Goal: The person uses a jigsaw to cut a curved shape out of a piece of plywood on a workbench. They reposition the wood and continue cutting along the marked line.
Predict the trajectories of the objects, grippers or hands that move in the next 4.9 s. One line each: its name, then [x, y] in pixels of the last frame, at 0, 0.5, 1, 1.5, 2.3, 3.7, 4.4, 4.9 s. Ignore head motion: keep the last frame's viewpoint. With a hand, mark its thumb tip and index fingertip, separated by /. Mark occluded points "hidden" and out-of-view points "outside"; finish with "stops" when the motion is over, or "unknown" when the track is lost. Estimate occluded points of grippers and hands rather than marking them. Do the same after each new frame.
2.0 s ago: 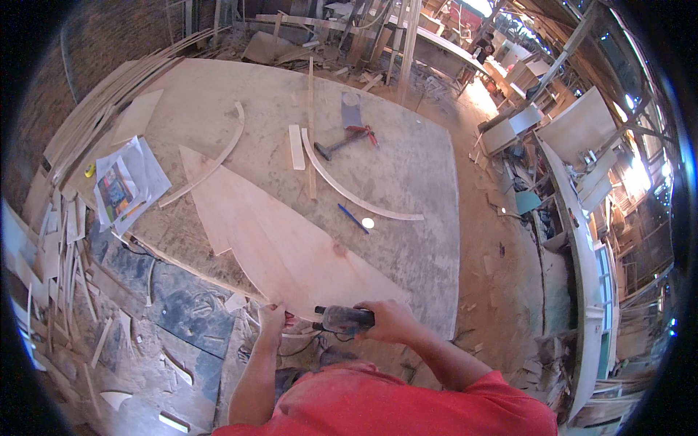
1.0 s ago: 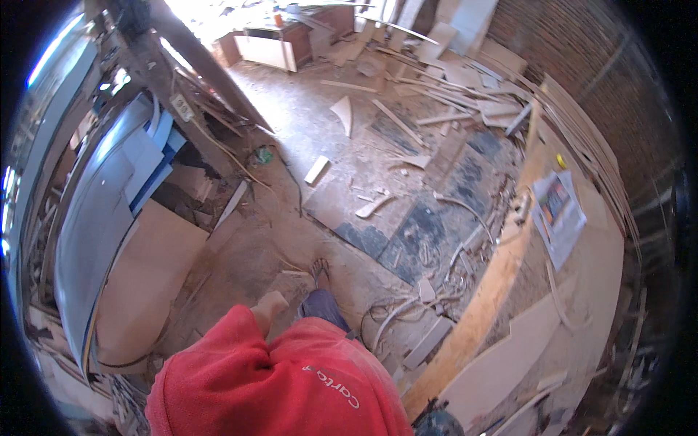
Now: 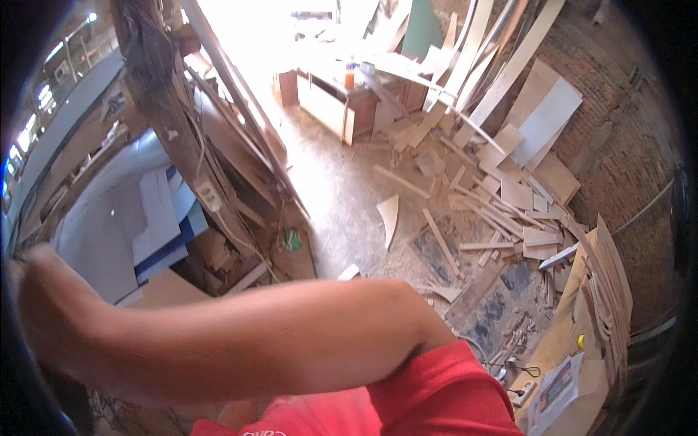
black plastic cover: [150, 60] [143, 101] [151, 23] [127, 91] hidden hidden hidden hidden
left hand: [276, 363]/[267, 366] [264, 376]/[259, 385] [216, 322]/[213, 331] [223, 327]/[217, 333] [327, 338]/[320, 331] outside outside outside
right hand: [71, 320]/[65, 301] [121, 45]/[119, 41] unknown

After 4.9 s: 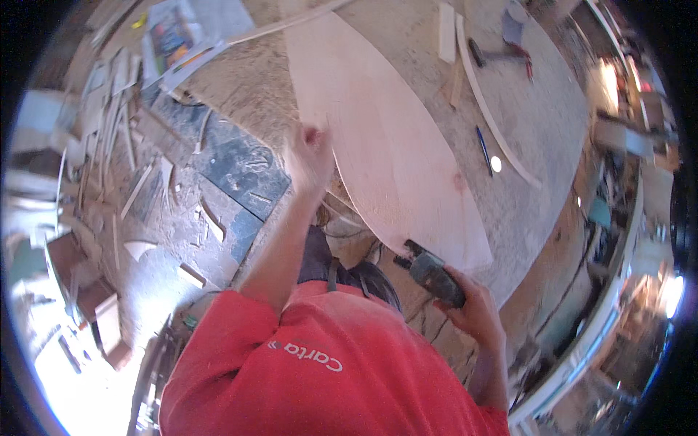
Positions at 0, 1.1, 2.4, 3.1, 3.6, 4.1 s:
blue and black jigsaw: [433, 275] [435, 277] [427, 271] [456, 280] stops
large curved plywood piece: [387, 147] [391, 144] [388, 155] [415, 200] [421, 195] [421, 194]
short curved wood strip: [297, 20] [332, 9] hidden hidden hidden hidden
left hand: [327, 128]/[316, 135] [256, 55]/[256, 40] [361, 198]/[359, 203] [376, 157]/[345, 134] [384, 152]/[360, 127] [384, 152]/[359, 127]
right hand: [439, 302]/[448, 263] [434, 309]/[463, 276] [434, 286]/[437, 249] [457, 299]/[461, 264] stops

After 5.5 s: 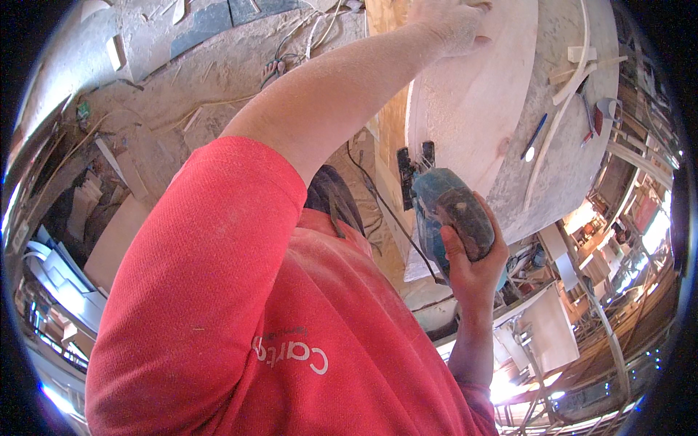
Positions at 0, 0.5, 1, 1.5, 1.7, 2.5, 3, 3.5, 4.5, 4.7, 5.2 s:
blue and black jigsaw: [448, 214] [449, 210] [449, 206] [449, 203] [450, 201] [450, 198] [450, 194] [450, 190] [452, 183] [453, 182] [453, 174]
large curved plywood piece: [469, 100] [469, 99] [469, 97] [469, 95] [469, 93] [471, 93] [471, 93] [474, 89] [481, 82] [481, 80] [485, 74]
right hand: [444, 228]/[471, 197] [444, 224]/[471, 194] [445, 220]/[471, 192] [445, 217]/[472, 187] [445, 215]/[472, 186] [447, 210]/[473, 182] unknown

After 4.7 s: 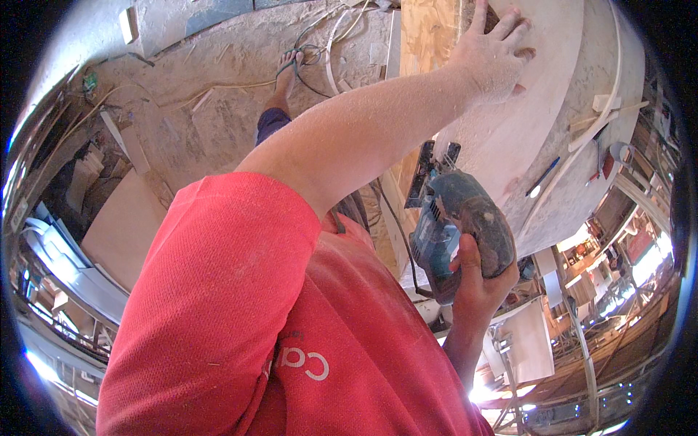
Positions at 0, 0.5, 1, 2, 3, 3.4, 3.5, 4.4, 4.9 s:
blue and black jigsaw: [460, 225] [462, 218] [457, 207] [448, 214] [446, 244] [448, 244] [448, 245] [450, 242] [451, 239]
large curved plywood piece: [505, 120] [511, 117] [512, 83] [483, 82] [493, 118] [498, 117] stops
left hand: [521, 91]/[531, 53] [519, 86]/[527, 47] [554, 18]/outside outside outside outside [537, 0]/outside stops
right hand: [460, 237]/[486, 216] [461, 231]/[487, 210] [448, 231]/[480, 206] [434, 249]/[470, 221] [439, 264]/[472, 237] [440, 262]/[473, 236] [440, 262]/[472, 237] [443, 260]/[473, 235] [444, 257]/[475, 232]

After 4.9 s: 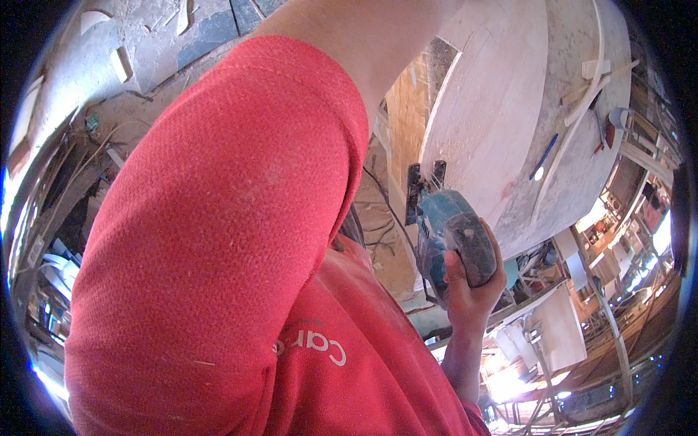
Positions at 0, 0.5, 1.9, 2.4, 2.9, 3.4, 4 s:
blue and black jigsaw: [453, 234] [453, 231] [456, 222] [457, 220] [458, 218] [458, 215] [459, 212]
right hand: [446, 254]/[477, 224] [448, 250]/[477, 221] [451, 240]/[481, 212] [453, 236]/[483, 208] [455, 231]/[483, 206] [455, 229]/[484, 204] [457, 226]/[485, 200]

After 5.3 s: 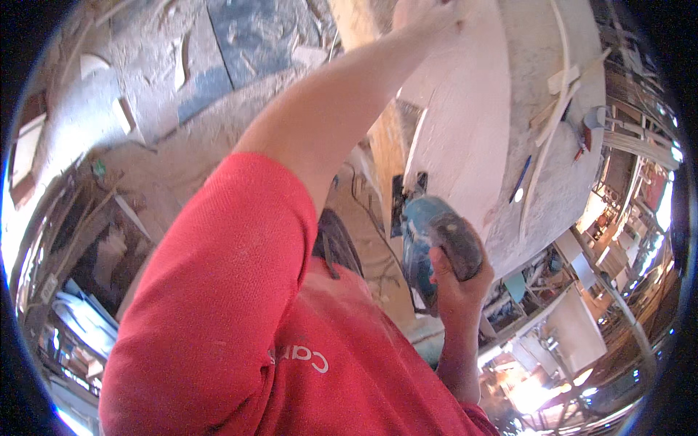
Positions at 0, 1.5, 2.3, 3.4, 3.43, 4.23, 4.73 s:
blue and black jigsaw: [436, 238] [431, 274] [434, 273] [433, 271] [433, 271] [434, 267] [434, 265]
large curved plywood piece: [464, 125] [440, 153] [448, 153] [450, 151] stops
left hand: [459, 24]/outside [448, 35]/outside [448, 41]/outside [453, 44]/outside [454, 45]/outside unknown
right hand: [432, 251]/[456, 227] [424, 293]/[452, 260] [427, 289]/[454, 259] [429, 285]/[454, 255] [429, 285]/[454, 255] [431, 279]/[454, 251] [431, 277]/[455, 248]

